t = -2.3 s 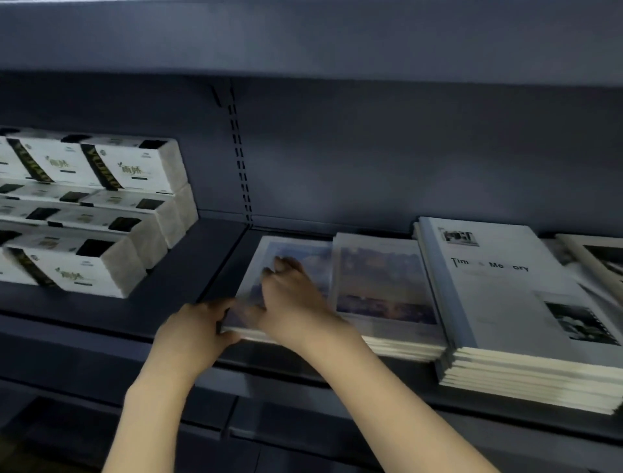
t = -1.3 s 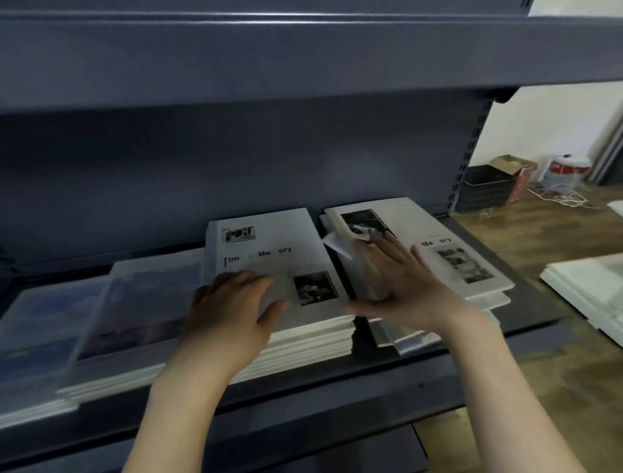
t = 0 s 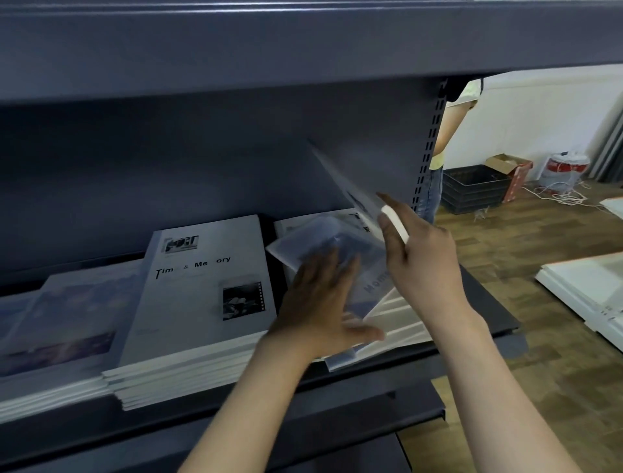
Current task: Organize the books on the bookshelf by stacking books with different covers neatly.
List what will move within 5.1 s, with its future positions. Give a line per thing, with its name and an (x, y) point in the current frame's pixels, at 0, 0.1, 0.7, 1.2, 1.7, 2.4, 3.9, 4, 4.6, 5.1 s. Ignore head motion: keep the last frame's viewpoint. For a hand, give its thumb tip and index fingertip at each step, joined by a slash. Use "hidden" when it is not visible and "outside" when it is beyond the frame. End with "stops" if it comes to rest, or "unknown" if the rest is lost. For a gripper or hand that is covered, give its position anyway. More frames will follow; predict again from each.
large Time & Memory notebook with beige spine: (360, 198) (359, 199) (356, 192) (355, 190) (360, 166) (255, 239) (207, 277) (207, 277) (198, 279) (198, 279)
small blue Moment notebook with boat cover: (331, 258) (330, 256) (325, 257) (321, 258) (302, 208) (60, 272) (38, 309) (39, 309) outside outside
left hand: (386, 328)/(359, 245) (399, 329)/(371, 250) (369, 290)/(356, 273) (361, 286)/(363, 276) (294, 237)/(306, 245) outside/(10, 282) outside outside outside outside
right hand: (385, 224)/(377, 193) (383, 224)/(374, 192) (381, 207)/(378, 180) (372, 193)/(367, 172) (367, 167)/(362, 154) (220, 271)/(175, 224) (78, 379)/(125, 305) (77, 375)/(127, 304) (66, 337)/(114, 301) (5, 343)/(17, 305)

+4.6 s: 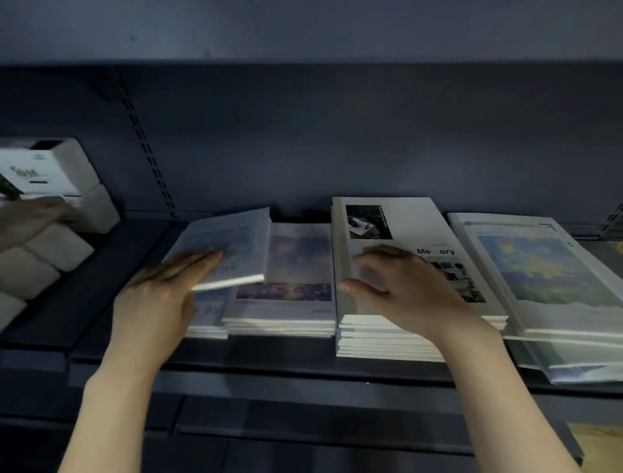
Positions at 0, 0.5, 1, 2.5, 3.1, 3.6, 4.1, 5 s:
small blue Moment notebook with boat cover: (219, 252) (164, 276) (173, 269) (316, 259) stops
small notebook with blue and yellow starry cover: (543, 273) (543, 273) (543, 273) (543, 273) (543, 273) (543, 273) (534, 289) (533, 293)
left hand: (177, 289)/(212, 251) (128, 314)/(175, 279) (184, 308)/(200, 295) (394, 271)/(377, 256) (489, 284)/(463, 269) outside/(587, 274) (607, 406)/(586, 334) (586, 381)/(552, 278)
right hand: (337, 281)/(346, 258) (272, 273)/(271, 243) (262, 275)/(268, 249) (436, 310)/(440, 245) (524, 357)/(526, 264) (617, 388)/outside outside (578, 385)/(581, 285)

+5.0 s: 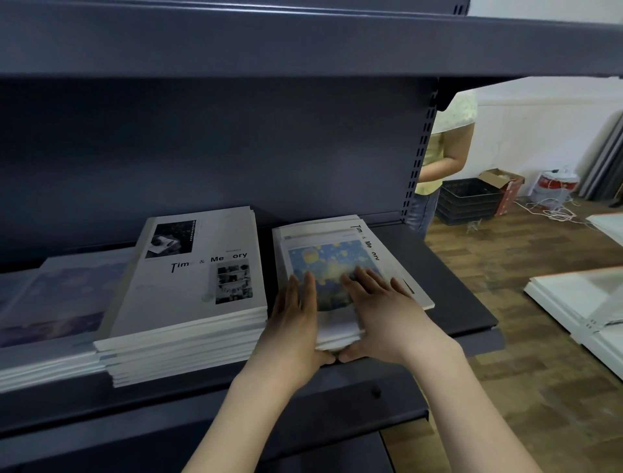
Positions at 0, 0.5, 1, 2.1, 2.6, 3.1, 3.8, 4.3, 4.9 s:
small notebook with blue and yellow starry cover: (329, 278) (337, 280) (352, 250) (266, 190) (238, 202) (232, 204) (201, 207) (21, 231) outside
large Time & Memory notebook with photo collage: (365, 246) (365, 246) (336, 280) (231, 236) (225, 264) (222, 263) (200, 264) (187, 265) (187, 265)
left hand: (342, 346)/(308, 263) (350, 336)/(300, 242) (330, 377)/(348, 315) (137, 273)/(201, 239) (163, 303)/(202, 294) (195, 327)/(204, 267) (186, 330)/(180, 258) outside outside
right hand: (333, 352)/(336, 264) (342, 351)/(341, 282) (380, 279)/(356, 243) (294, 243)/(261, 185) (254, 244)/(229, 194) (246, 235)/(226, 194) (226, 237)/(201, 196) (89, 282)/(26, 227) outside

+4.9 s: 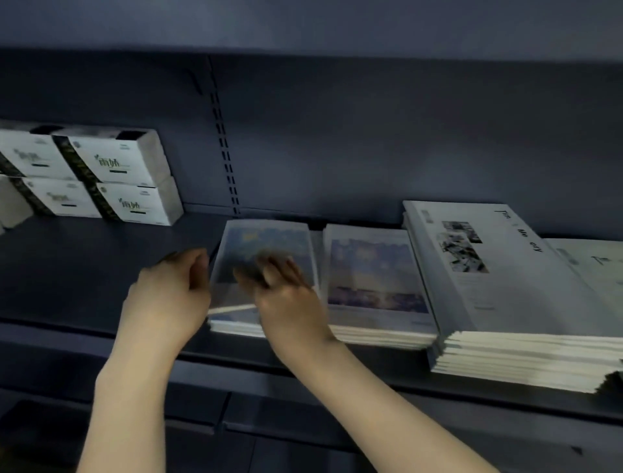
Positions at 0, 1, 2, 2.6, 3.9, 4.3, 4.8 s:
small notebook with blue and yellow starry cover: (265, 265) (276, 265) (304, 278) stops
large Time & Memory notebook with seascape photo: (594, 268) (594, 268) (594, 268) (594, 268) outside outside outside
left hand: (196, 256)/(203, 261) (244, 278)/(244, 273) (496, 279)/(483, 265) (618, 303)/(620, 288) outside outside outside
right hand: (265, 291)/(246, 279) (239, 314)/(254, 262) (534, 303)/(553, 257) outside outside outside outside

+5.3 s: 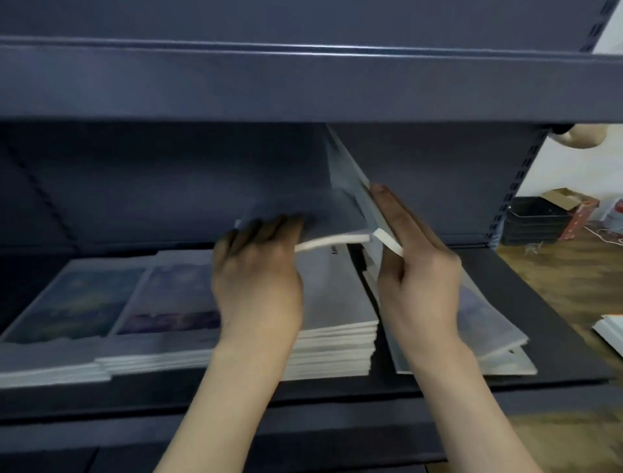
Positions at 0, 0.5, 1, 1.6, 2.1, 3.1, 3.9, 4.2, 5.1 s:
large Time & Memory notebook with seascape photo: (362, 200) (299, 261) (290, 266) (289, 269) (306, 268) stops
small blue Weather notebook: (307, 222) (186, 250) (169, 257) (177, 259) (166, 256) (113, 265) (110, 300) (110, 301) (85, 299)
left hand: (272, 262)/(294, 222) (122, 297)/(155, 253) (91, 308)/(124, 258) (100, 302)/(136, 258) (86, 306)/(124, 255) (19, 316)/(68, 276) (34, 356)/(77, 329) (55, 367)/(80, 332) (225, 314)/(228, 271)
right hand: (404, 257)/(383, 179) (290, 298)/(245, 268) (270, 308)/(232, 259) (200, 295)/(214, 264) (233, 272)/(230, 272) (170, 264)/(173, 231) (152, 295)/(152, 269) (156, 299)/(158, 274) (259, 290)/(254, 262)

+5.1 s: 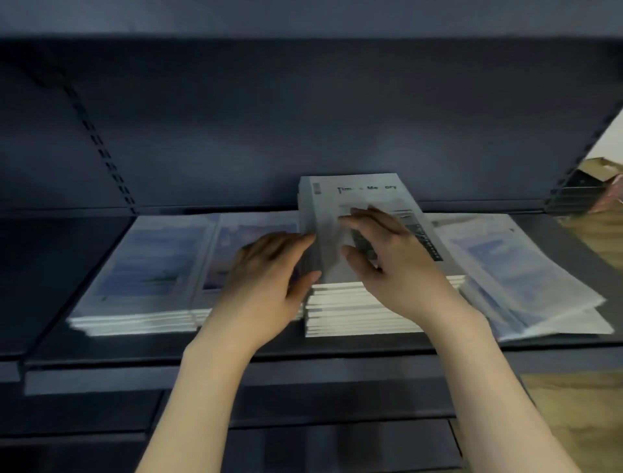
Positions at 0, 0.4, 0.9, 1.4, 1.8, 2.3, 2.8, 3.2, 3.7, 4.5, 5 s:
small blue Want to do notebook: (511, 268) (511, 268) (511, 268) (502, 274) (506, 280) (501, 258) (566, 228) (583, 186) (448, 167) (249, 244) (258, 249)
small blue Fine Day notebook: hidden hidden (506, 321) (506, 321) (506, 321) (506, 321) (507, 262) (544, 218) (364, 201) (124, 261) (141, 260)
left hand: (315, 268)/(312, 227) (424, 271)/(411, 243) (514, 290)/(489, 266) (558, 304)/(506, 270) (587, 352)/(494, 272) (576, 343)/(513, 257) (513, 294)/(522, 265) (555, 228)/(570, 208) (331, 239)/(368, 193) (75, 300)/(132, 262) (114, 311)/(152, 267)
right hand: (346, 246)/(338, 219) (462, 259)/(461, 221) (525, 347)/(512, 266) (533, 331)/(514, 272) (545, 323)/(526, 280) (583, 303)/(557, 257) outside/(609, 253) outside (498, 224)/(487, 158) (244, 281)/(200, 246) (209, 292)/(195, 250)

